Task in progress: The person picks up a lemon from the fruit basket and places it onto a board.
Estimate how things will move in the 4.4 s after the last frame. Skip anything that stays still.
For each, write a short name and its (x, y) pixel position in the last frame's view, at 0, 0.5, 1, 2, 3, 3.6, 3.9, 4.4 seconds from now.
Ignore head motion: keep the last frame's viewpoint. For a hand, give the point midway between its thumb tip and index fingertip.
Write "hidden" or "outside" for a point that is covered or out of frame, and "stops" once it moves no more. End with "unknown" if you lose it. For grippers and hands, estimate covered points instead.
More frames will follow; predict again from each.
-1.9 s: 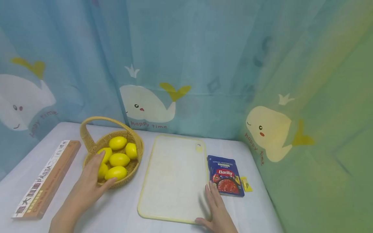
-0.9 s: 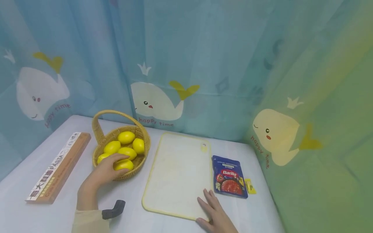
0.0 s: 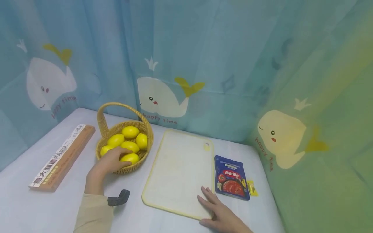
yellow lemon: (130, 159) (131, 159) (132, 158) (132, 159) (132, 157) (132, 154) (141, 154) (166, 156)
left hand: (139, 158) (142, 157) (141, 157) (141, 157) (141, 156) (142, 152) (150, 153) (175, 155)

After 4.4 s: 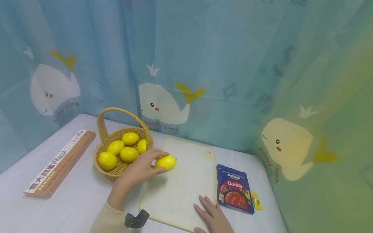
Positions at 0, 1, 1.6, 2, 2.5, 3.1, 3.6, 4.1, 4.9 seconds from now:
yellow lemon: (166, 163) (176, 159) (175, 157) stops
left hand: (175, 162) (185, 158) (185, 157) (185, 157) (184, 156) (184, 156) (184, 155) (184, 153) (181, 154)

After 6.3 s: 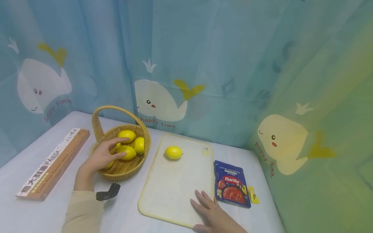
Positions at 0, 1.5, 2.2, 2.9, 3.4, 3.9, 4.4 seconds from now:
yellow lemon: (126, 153) (131, 153) (134, 155) (135, 154) (134, 155) (131, 152) (130, 152)
left hand: (135, 147) (138, 151) (141, 153) (143, 153) (143, 153) (140, 151) (139, 150)

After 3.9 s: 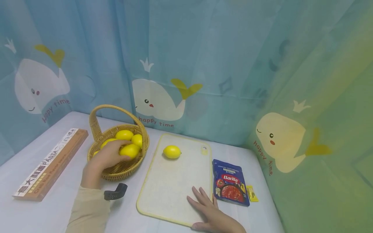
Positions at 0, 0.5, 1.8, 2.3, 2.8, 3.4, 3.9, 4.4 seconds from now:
yellow lemon: (129, 151) (128, 151) (151, 159) (160, 160) (165, 161) (165, 163) stops
left hand: (138, 150) (137, 150) (160, 159) (168, 161) (172, 161) (173, 164) stops

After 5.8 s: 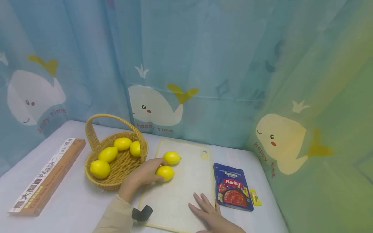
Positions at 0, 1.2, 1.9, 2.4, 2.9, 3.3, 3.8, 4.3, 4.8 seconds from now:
left hand: (172, 173) (173, 172) (173, 171) (174, 171) (174, 170) (173, 170) (173, 169) (172, 165) (143, 158)

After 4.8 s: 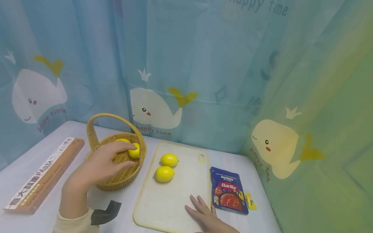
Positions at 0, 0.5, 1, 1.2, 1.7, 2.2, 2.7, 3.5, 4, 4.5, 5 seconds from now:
yellow lemon: (98, 168) (98, 168) (100, 169) (100, 169) (108, 171) (117, 170) (122, 167) (124, 166) stops
left hand: (143, 157) (114, 163) (110, 166) (109, 167) (114, 168) (125, 167) (131, 165) (133, 164) stops

